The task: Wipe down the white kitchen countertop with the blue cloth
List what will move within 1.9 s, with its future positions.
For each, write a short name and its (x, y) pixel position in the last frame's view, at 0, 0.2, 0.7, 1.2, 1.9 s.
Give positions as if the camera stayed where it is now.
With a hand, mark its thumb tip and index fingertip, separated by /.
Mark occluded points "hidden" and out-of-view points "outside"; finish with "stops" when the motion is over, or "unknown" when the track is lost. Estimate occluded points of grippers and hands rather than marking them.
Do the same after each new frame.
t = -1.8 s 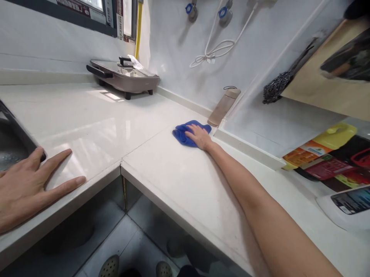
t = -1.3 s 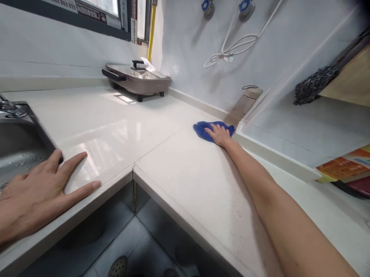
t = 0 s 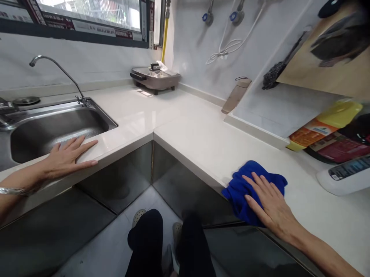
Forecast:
blue cloth: (253, 192) (240, 182) (173, 141) (148, 134) (87, 162)
left hand: (95, 156)/(95, 141) (99, 160)/(97, 141) (100, 161)/(98, 143) (103, 165)/(100, 144) (78, 155)/(81, 138)
right hand: (248, 199)/(243, 178) (232, 190)/(230, 168) (168, 151)/(163, 135) (146, 139)/(138, 132) (85, 184)/(79, 150)

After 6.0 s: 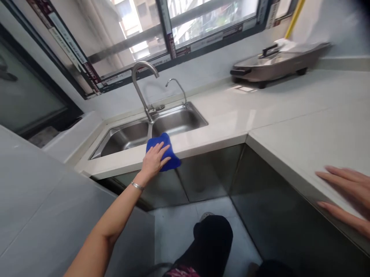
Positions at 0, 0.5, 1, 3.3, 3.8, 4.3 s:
blue cloth: (162, 152) (105, 168) (134, 158) (285, 129) hidden outside
left hand: (169, 158)/(168, 147) (106, 164)/(105, 159) (139, 152)/(134, 146) (302, 142)/(300, 133) unknown

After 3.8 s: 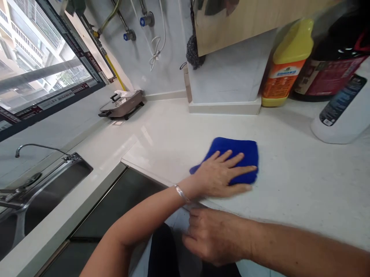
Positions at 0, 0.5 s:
blue cloth: (230, 161) (206, 136)
left hand: (252, 191)/(256, 168) (219, 150)/(220, 139)

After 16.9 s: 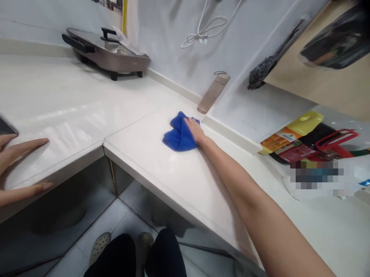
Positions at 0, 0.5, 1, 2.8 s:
blue cloth: (182, 132) (185, 116) (168, 126) (160, 183)
right hand: (183, 130)/(183, 119) (190, 117)/(190, 111) (172, 124)/(174, 114) (147, 190)/(153, 159)

